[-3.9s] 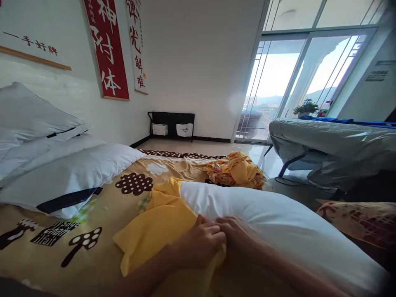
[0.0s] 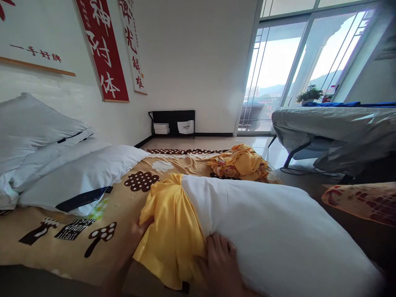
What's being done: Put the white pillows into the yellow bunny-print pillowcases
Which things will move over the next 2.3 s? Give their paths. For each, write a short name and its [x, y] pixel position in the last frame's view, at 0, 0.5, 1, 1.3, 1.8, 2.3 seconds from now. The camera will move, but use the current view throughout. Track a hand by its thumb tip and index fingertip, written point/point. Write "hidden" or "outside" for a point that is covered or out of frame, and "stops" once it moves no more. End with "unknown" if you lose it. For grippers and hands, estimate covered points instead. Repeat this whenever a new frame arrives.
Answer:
white pillow: [266, 231] [268, 233] [274, 226] [277, 222] [268, 218] [261, 221]
left hand: [154, 216]/[151, 218] [151, 206]/[152, 210] unknown
right hand: [202, 255]/[204, 246] [199, 251]/[198, 243] [206, 222]/[204, 219] [209, 232]/[203, 228] [218, 219]/[218, 216] unknown

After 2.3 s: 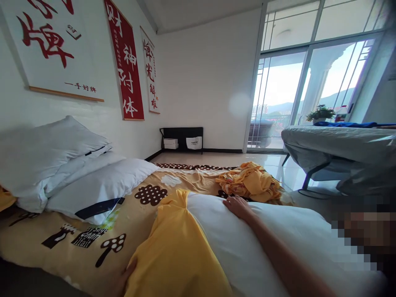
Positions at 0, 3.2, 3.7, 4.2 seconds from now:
white pillow: [269, 241] [231, 225] stops
yellow pillowcase: [175, 252] [171, 242] [172, 238] [174, 233]
left hand: [131, 256]/[136, 261] [166, 255]/[165, 248] [168, 257]/[167, 251] [166, 261]/[166, 247]

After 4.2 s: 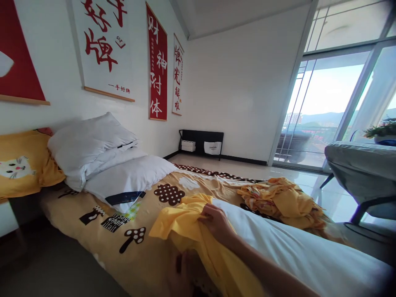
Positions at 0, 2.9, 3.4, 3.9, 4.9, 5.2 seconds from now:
white pillow: [282, 249] [282, 249] [308, 266] [295, 241] [323, 282] [338, 293]
yellow pillowcase: [197, 239] [206, 263] [204, 253] [200, 227] [172, 212] [172, 211]
left hand: [185, 266]/[184, 251] [184, 232]/[182, 231] [183, 236]/[176, 234] [184, 218]/[180, 210] [184, 188]/[185, 186] [183, 183]/[183, 187]
right hand: [199, 216]/[207, 221] [242, 255]/[246, 255] [245, 211]/[251, 216] [272, 179]/[285, 181] [229, 226]/[231, 194] [223, 231]/[206, 200]

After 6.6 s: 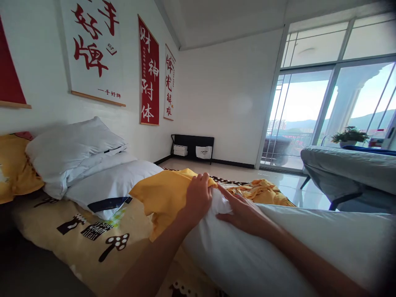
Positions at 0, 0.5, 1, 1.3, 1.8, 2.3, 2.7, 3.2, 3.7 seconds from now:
white pillow: [263, 249] [271, 247] [255, 253] [254, 250] [260, 246] [260, 246] [260, 246] [267, 246] [272, 244]
yellow pillowcase: [168, 198] [179, 198] [171, 202] [180, 208] [183, 207] [198, 201] [199, 203] [191, 200] [195, 213]
left hand: [208, 186]/[210, 183] [219, 213]/[218, 204] [200, 210]/[202, 195] [142, 183]/[134, 171] [154, 162]/[155, 165] [171, 161]/[171, 165] [176, 161]/[176, 166] [209, 221]/[206, 205] [238, 232]/[242, 235]
right hand: [219, 212]/[217, 184] [236, 201]/[230, 202] [189, 177]/[190, 181] [187, 185]/[193, 190] [209, 187]/[217, 196] [236, 183]/[237, 192] [242, 181]/[244, 191] [238, 186]/[236, 193] [245, 184]/[249, 195]

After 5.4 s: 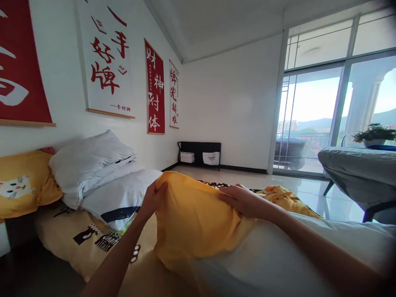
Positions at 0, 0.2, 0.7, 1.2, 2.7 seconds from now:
yellow pillowcase: [195, 219] [201, 221] [201, 226] [201, 229] [200, 222]
left hand: [167, 182]/[167, 183] [170, 182]/[168, 188] [174, 192]/[177, 190] [175, 199]/[175, 207] unknown
right hand: [218, 192]/[226, 204] [228, 194]/[237, 206] [229, 196]/[242, 207] [230, 198]/[242, 211] [235, 200]/[244, 213]

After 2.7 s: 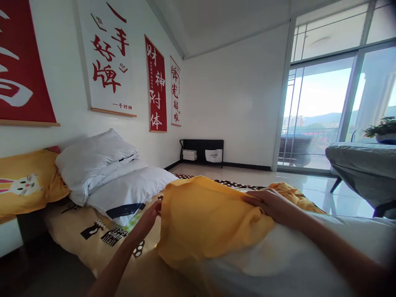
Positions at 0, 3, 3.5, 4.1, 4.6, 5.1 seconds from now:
white pillow: [275, 257] hidden [301, 268] [285, 263] [268, 253] [273, 262]
yellow pillowcase: [204, 219] [189, 220] [186, 221] [182, 221] [185, 209] [185, 208]
right hand: [240, 197]/[249, 210] [266, 179]/[271, 188] [245, 216]/[236, 205] [227, 196]/[220, 195] [254, 180]/[249, 177] [269, 193]/[258, 186]

